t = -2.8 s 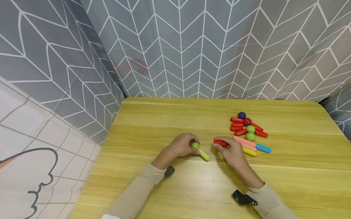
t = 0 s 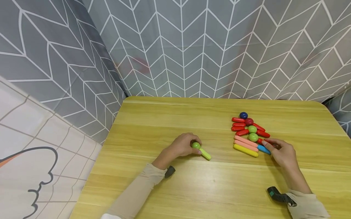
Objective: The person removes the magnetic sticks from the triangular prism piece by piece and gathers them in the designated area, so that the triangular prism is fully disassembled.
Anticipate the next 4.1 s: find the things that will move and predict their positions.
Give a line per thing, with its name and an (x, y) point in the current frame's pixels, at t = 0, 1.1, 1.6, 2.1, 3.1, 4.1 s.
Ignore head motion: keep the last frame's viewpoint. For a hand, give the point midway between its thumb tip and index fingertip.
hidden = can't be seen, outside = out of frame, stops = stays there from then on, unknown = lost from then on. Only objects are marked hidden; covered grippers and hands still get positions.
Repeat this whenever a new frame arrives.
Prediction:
right hand: (263, 141) (258, 136) (222, 145) (205, 155) (199, 151) (199, 151)

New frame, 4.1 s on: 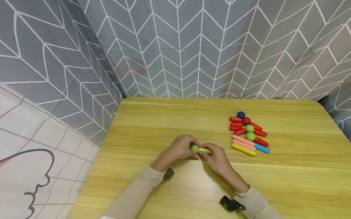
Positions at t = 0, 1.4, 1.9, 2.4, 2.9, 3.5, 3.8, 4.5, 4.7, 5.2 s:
short lime-green magnetic stick: (206, 150) (208, 151) (226, 149) (254, 146) (267, 152) (264, 153) stops
green magnetic ball: (195, 149) (195, 149) (195, 149) (195, 149) (196, 149) (195, 148) (196, 149) (198, 148) (201, 146) (213, 141)
left hand: (198, 153) (199, 153) (199, 153) (199, 154) (199, 154) (199, 153) (199, 153) (202, 152) (205, 151) (217, 143)
right hand: (197, 151) (200, 151) (218, 148) (248, 144) (263, 150) stops

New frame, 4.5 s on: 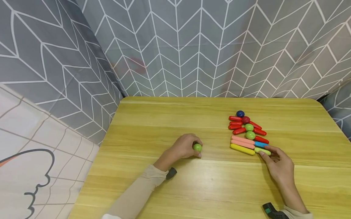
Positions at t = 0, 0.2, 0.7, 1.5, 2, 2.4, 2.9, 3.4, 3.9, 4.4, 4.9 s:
green magnetic ball: (197, 147) (201, 146) (212, 140) (241, 132) (243, 133) stops
left hand: (201, 152) (205, 151) (216, 143) (245, 133) (246, 134) (247, 134) (243, 132) (241, 153) outside outside outside

